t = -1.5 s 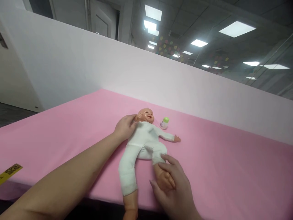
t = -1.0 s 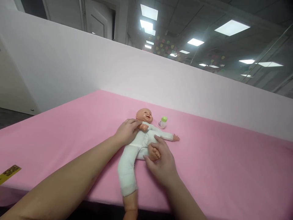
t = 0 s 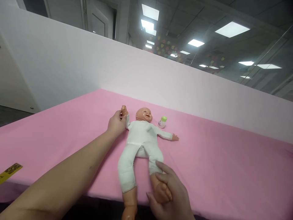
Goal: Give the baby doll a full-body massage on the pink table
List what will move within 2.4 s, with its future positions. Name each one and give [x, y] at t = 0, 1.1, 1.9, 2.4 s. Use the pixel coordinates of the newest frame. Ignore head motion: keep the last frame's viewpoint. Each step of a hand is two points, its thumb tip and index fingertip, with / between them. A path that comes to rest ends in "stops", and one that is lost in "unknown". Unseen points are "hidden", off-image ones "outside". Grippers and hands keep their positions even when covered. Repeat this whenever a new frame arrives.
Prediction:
left hand: [126, 116]/[124, 113] [117, 116]/[110, 113] [144, 125]/[139, 115] [147, 131]/[137, 116]
right hand: [155, 190]/[156, 177] [147, 207]/[150, 187] [163, 169]/[160, 165] [152, 128]/[147, 129]

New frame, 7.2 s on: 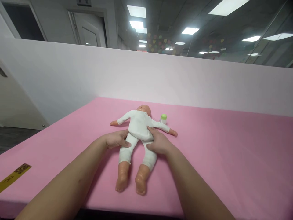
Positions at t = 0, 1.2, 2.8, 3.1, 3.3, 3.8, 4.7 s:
baby doll in white onesie: [140, 132] [143, 137] [143, 141] stops
left hand: [133, 145]/[140, 134] [143, 141]/[138, 145] [137, 143]/[144, 132] unknown

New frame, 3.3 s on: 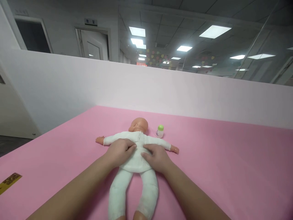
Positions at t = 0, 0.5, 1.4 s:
left hand: [135, 147]/[134, 149] [134, 151]/[140, 142] [131, 155]/[136, 138]
right hand: [143, 154]/[142, 147] [144, 151]/[141, 142] [141, 156]/[141, 140]

